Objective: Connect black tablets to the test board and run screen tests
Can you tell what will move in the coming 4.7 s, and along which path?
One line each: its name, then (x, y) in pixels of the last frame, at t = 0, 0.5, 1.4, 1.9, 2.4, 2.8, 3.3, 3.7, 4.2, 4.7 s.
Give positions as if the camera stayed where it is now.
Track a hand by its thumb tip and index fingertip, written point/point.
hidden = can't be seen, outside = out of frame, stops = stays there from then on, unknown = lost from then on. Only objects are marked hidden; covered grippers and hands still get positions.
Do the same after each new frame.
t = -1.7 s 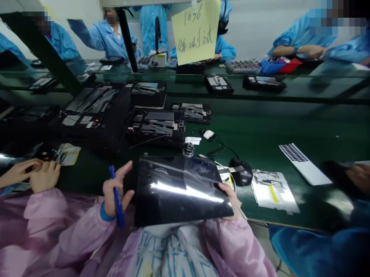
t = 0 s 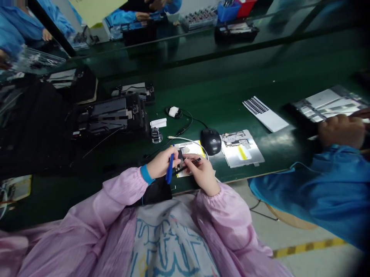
blue pen: (171, 167) (169, 161) (174, 165) (175, 166) (175, 166) (164, 162) (167, 171) (169, 172) stops
left hand: (181, 160)/(176, 159) (170, 155)/(171, 156) (172, 158)/(174, 160) (173, 159)/(174, 161) (172, 159)/(174, 161) (172, 152)/(166, 154) (174, 163)/(168, 165) (171, 165)/(170, 167) stops
right hand: (185, 159)/(182, 156) (183, 166)/(178, 161) (182, 166)/(178, 161) (180, 168)/(174, 160) (179, 168)/(174, 159) (189, 165)/(184, 164) (187, 163)/(185, 164) (185, 168)/(180, 162) (185, 170)/(178, 163) (183, 171)/(177, 164)

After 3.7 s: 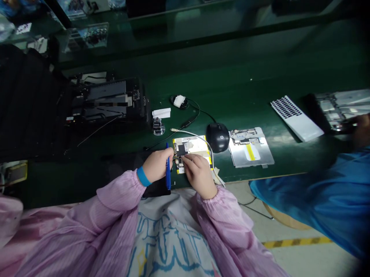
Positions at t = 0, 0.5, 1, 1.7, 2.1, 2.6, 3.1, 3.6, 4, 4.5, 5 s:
black tablet: (136, 164) (136, 164) (136, 164) (142, 181) (139, 180) (139, 179) (139, 180) (138, 183) (138, 181) (141, 183) (140, 184)
blue pen: (168, 168) (169, 169) (169, 169) (96, 183) (94, 182) (97, 177) (96, 177) (94, 176) (90, 180) (93, 178) (89, 180)
left hand: (170, 160)/(169, 163) (169, 162)/(169, 163) (170, 161)/(170, 163) (100, 177)/(93, 178) (99, 175)/(93, 177) (102, 172)/(97, 172) (101, 170)/(94, 172) (97, 167)/(90, 171) (93, 165)/(88, 171) (98, 165)/(91, 171) (93, 166)/(88, 172)
right hand: (185, 165)/(180, 157) (185, 166)/(178, 158) (183, 167)/(177, 159) (176, 171)/(178, 157) (176, 165)/(178, 153) (175, 163)/(181, 148) (174, 163)/(179, 148) (166, 179)/(168, 160) (141, 200)/(142, 175) (129, 209)/(118, 203) (122, 202)/(115, 188)

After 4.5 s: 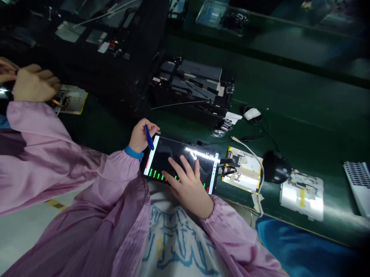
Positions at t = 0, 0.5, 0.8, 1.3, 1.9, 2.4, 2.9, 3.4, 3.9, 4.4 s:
blue pen: (149, 138) (146, 138) (139, 135) (139, 135) (139, 133) (142, 133) (143, 133) (151, 135) stops
clear protective film: hidden hidden hidden hidden (177, 154) (228, 176) (213, 189) (185, 189) (227, 167) (316, 144)
left hand: (159, 128)/(149, 130) (156, 126)/(146, 130) (151, 126)/(143, 128) (152, 125)/(143, 128) (152, 125)/(143, 126) (157, 125)/(150, 128) (158, 125)/(152, 127) (164, 130)/(154, 127) (161, 127)/(154, 126) (162, 127)/(154, 127)
right hand: (169, 183)/(162, 173) (170, 174)/(168, 158) (160, 135)/(162, 134) (167, 139)/(164, 139) (164, 139)/(162, 140) (264, 162)/(264, 164) (251, 206)/(254, 206) (186, 264)/(169, 213) (284, 150)/(262, 143) (301, 110)/(271, 114)

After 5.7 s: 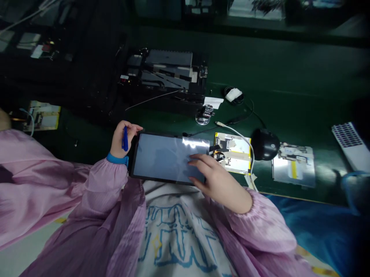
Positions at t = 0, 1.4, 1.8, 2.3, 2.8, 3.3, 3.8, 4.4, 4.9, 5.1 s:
blue pen: (125, 138) (126, 138) (126, 139) (125, 137) (125, 134) (126, 130) (134, 133) (128, 133) (126, 135) (126, 135)
white USB cable: (247, 142) (247, 142) (247, 142) (247, 142) (260, 151) (271, 156) (267, 155) (267, 153) (261, 152) (262, 152)
right hand: (192, 177)/(185, 166) (200, 178)/(202, 153) (180, 183)/(170, 174) (215, 142)/(213, 133) (222, 149)/(221, 149) (219, 159)/(215, 158) (214, 159)/(211, 159) (218, 159)/(213, 160) (215, 161)/(212, 161) (214, 161)/(213, 162)

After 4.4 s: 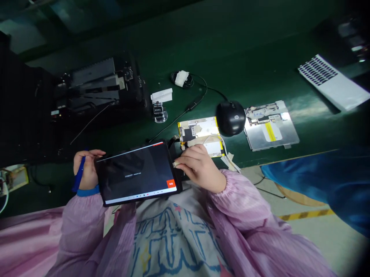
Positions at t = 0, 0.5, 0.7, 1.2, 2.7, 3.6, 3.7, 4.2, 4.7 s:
black tablet: (136, 175) (134, 176) (135, 175) (138, 176) (137, 187) (136, 182) (135, 182) (136, 182) (137, 180)
white USB cable: (220, 139) (215, 140) (215, 141) (217, 140) (212, 148) (212, 143) (212, 144) (215, 128) (215, 128)
black adapter cable: (191, 106) (191, 106) (191, 106) (191, 106) (191, 106) (191, 106) (191, 106) (189, 109) (186, 117)
left hand: (91, 155)/(91, 157) (88, 156)/(91, 159) (87, 157)/(90, 159) (88, 157)/(90, 159) (98, 168)/(90, 168) (92, 163)/(87, 164) (93, 163)/(87, 164) (93, 163)/(87, 166) (94, 160)/(88, 164)
right hand: (176, 164)/(174, 164) (174, 166)/(173, 166) (173, 167)/(172, 168) (177, 165)/(176, 165) (175, 192)/(173, 186) (175, 187)/(171, 183) (179, 181)/(173, 175) (151, 147)/(151, 144) (174, 168)/(172, 165)

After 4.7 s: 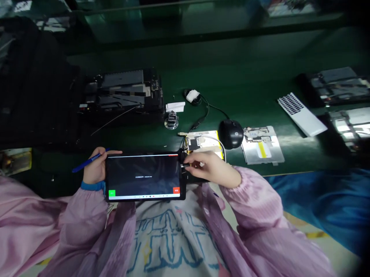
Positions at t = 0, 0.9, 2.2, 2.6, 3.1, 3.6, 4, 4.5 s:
right hand: (186, 167)/(184, 164) (188, 175)/(188, 175) (184, 174)/(186, 177) (181, 174)/(184, 176) (182, 176)/(179, 174) (184, 176)/(182, 176) (173, 159)/(176, 140) (123, 229)/(112, 209)

